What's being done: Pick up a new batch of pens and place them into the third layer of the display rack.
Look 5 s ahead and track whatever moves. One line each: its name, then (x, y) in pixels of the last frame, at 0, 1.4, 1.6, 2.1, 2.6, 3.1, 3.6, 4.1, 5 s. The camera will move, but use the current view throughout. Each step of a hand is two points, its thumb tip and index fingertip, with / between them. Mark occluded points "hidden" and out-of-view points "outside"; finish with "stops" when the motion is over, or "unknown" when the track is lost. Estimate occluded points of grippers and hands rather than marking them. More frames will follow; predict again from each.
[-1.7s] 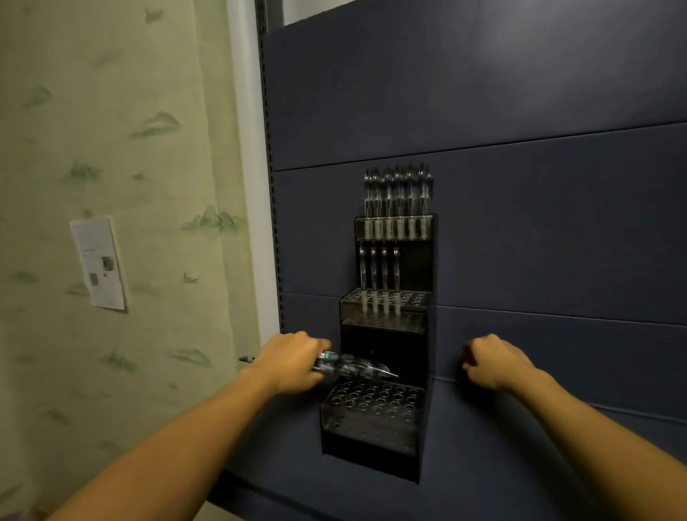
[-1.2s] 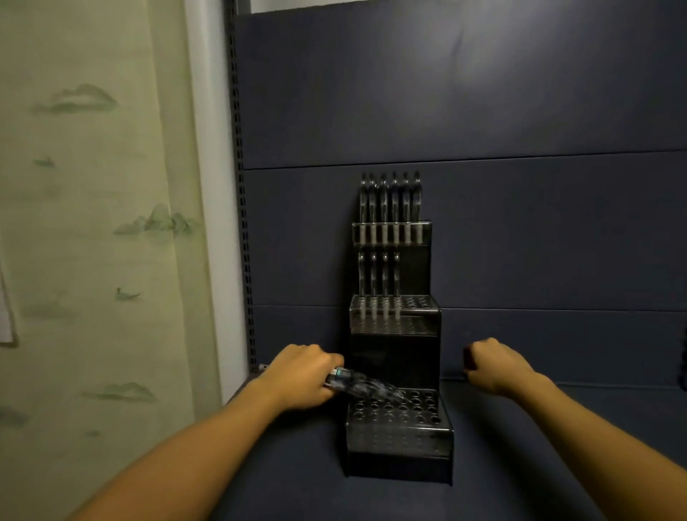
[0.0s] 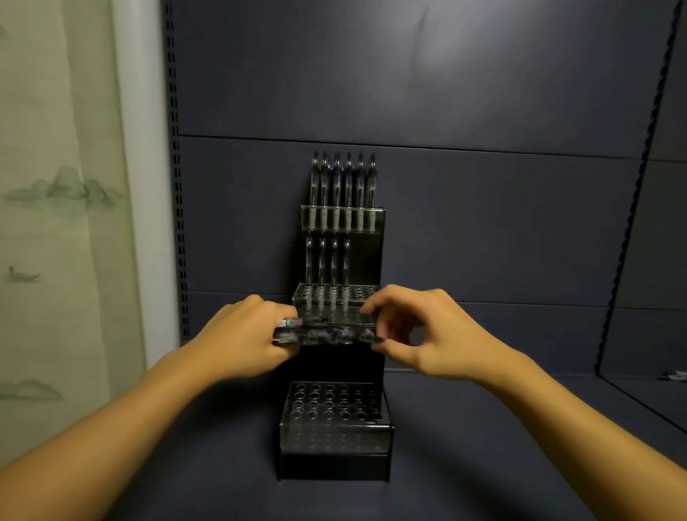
first bunch of gel pens: (301, 332) (275, 233) (277, 234) (278, 236) (277, 237) (283, 244) (293, 247) (274, 242) (282, 246)
clear black gel pen: hidden (387, 220) (376, 233) (357, 244) (351, 268) (344, 265) stops
clear black gel pen: hidden hidden hidden hidden hidden hidden (321, 243) (347, 219) (370, 258)
left hand: (292, 339)/(281, 341) (278, 242)/(266, 248) (280, 244)/(270, 250) (280, 247)/(267, 254) (279, 248)/(266, 257) (284, 257)/(271, 262) (304, 261)/(287, 267) (289, 252)/(268, 263) (293, 257)/(275, 267)
right hand: (375, 345)/(366, 319) (409, 196)/(399, 203) (381, 208)/(384, 213) (362, 226)/(370, 228) (346, 256)/(366, 264) (336, 256)/(350, 248) (328, 254)/(329, 239) (369, 205)/(369, 213) (357, 236)/(381, 235)

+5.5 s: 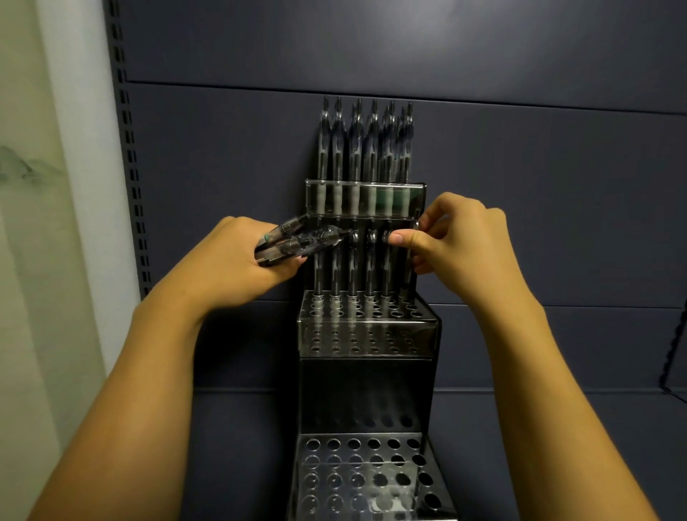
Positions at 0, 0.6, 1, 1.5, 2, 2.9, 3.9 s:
first bunch of gel pens: (284, 243) (284, 243) (286, 245) (290, 250) (248, 235) (263, 242) (257, 244)
clear black gel pen: hidden hidden hidden (329, 252) (354, 197) (324, 254) (317, 264)
left hand: (299, 259)/(276, 274) (299, 261)/(274, 276) (300, 262)/(275, 277) (304, 271)/(279, 279) (263, 251)/(243, 268) (275, 258)/(255, 272) (270, 260)/(253, 273)
right hand: (386, 230)/(422, 230) (377, 235)/(414, 242) (382, 249)/(419, 265) (346, 259)/(334, 242) (402, 184)/(404, 177) (321, 226)/(331, 225) (298, 233)/(316, 234)

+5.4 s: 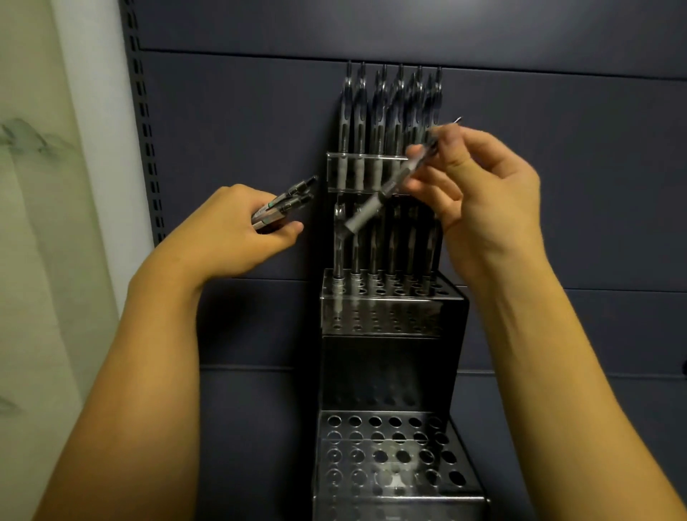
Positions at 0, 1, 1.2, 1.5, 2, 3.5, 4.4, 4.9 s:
first bunch of gel pens: (274, 211) (282, 218) (285, 218) (302, 221) (301, 221) (283, 216) (302, 221) (289, 220)
clear black gel pen: (399, 179) (360, 242) (358, 253) stops
clear black gel pen: hidden hidden hidden (321, 214) (343, 212) (378, 250) (378, 256) (378, 256)
clear black gel pen: hidden hidden hidden hidden hidden hidden (340, 201) (455, 165)
left hand: (298, 227)/(260, 240) (301, 235)/(270, 246) (304, 238)/(275, 248) (321, 238)/(311, 248) (324, 235)/(311, 247) (303, 230)/(282, 246) (327, 233)/(310, 248) (309, 226)/(285, 245)
right hand: (441, 138)/(430, 142) (347, 211)/(363, 217) (345, 233)/(369, 238) (323, 216)/(345, 235) (366, 200)/(372, 214) (373, 222)/(385, 225) (360, 202)/(359, 189) (471, 127)/(475, 135)

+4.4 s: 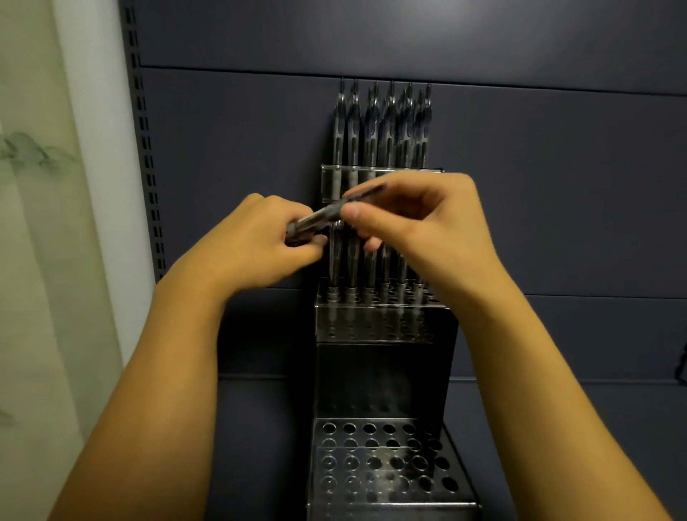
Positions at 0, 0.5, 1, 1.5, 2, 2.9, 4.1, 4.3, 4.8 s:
first bunch of gel pens: (297, 231) (284, 230) (293, 233) (295, 234) (322, 247) (312, 233) (291, 232) (289, 231) hidden
clear black gel pen: (333, 212) (442, 177) (400, 238) (389, 264) stops
clear black gel pen: hidden hidden hidden hidden (339, 240) (345, 216) (409, 258) (408, 267) (406, 265)
left hand: (322, 243)/(305, 257) (304, 236)/(281, 254) (313, 242)/(293, 257) (315, 245)/(295, 260) (341, 260)/(332, 270) (337, 241)/(322, 254) (304, 252)/(284, 254) (302, 250)/(283, 254) (318, 230)/(301, 230)
right hand: (352, 213)/(351, 200) (457, 141)/(461, 149) (395, 199)/(410, 209) (377, 252)/(400, 257) (331, 247)/(348, 242) (360, 216)/(366, 213) (400, 237)/(413, 242) (399, 252)/(418, 256) (284, 203)/(300, 200)

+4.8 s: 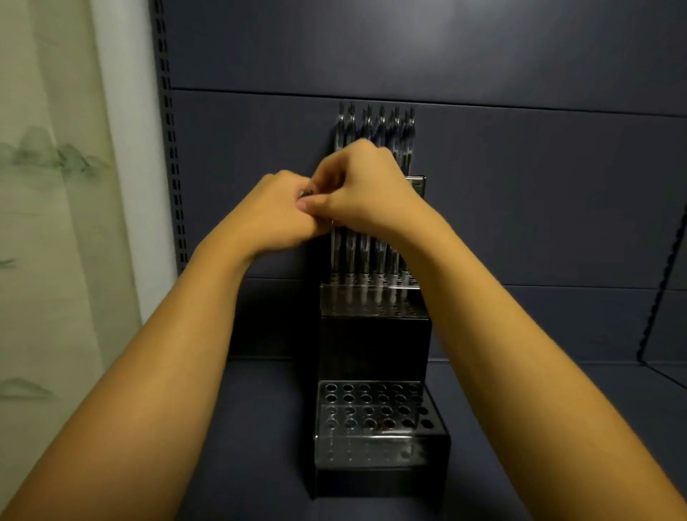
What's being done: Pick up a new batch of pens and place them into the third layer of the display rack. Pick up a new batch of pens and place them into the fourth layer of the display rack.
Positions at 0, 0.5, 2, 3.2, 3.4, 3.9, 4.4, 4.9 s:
clear black gel pen: (307, 196) (317, 166) (410, 254) (410, 254) (410, 254) hidden hidden hidden
left hand: (323, 225)/(310, 225) (317, 227)/(305, 230) (295, 340)/(278, 349) (569, 410)/(548, 425) (679, 419)/(657, 429) outside outside outside
right hand: (297, 203)/(309, 201) (330, 141)/(339, 145) (426, 254)/(446, 271) outside outside outside outside outside

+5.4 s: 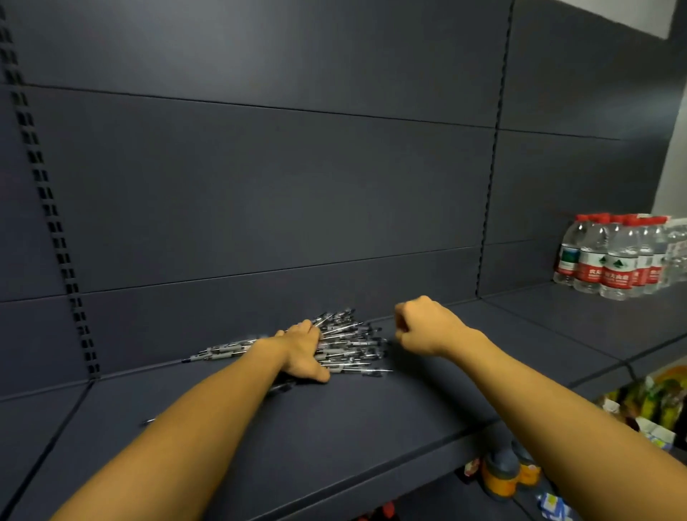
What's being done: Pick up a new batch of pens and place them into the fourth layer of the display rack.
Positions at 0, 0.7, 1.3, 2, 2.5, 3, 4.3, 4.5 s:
second bunch of gel pens: (322, 349) (325, 345) (334, 342) (299, 331) (171, 367) outside hidden hidden
left hand: (328, 377)/(316, 342) (340, 371)/(323, 349) (332, 356)/(331, 353) (309, 340)/(296, 337) (171, 379)/(154, 379) outside unknown
right hand: (403, 332)/(406, 329) (405, 329)/(406, 330) (424, 320)/(425, 322) (402, 315)/(404, 317) (290, 330)/(297, 330) (82, 396)/(97, 395) outside outside

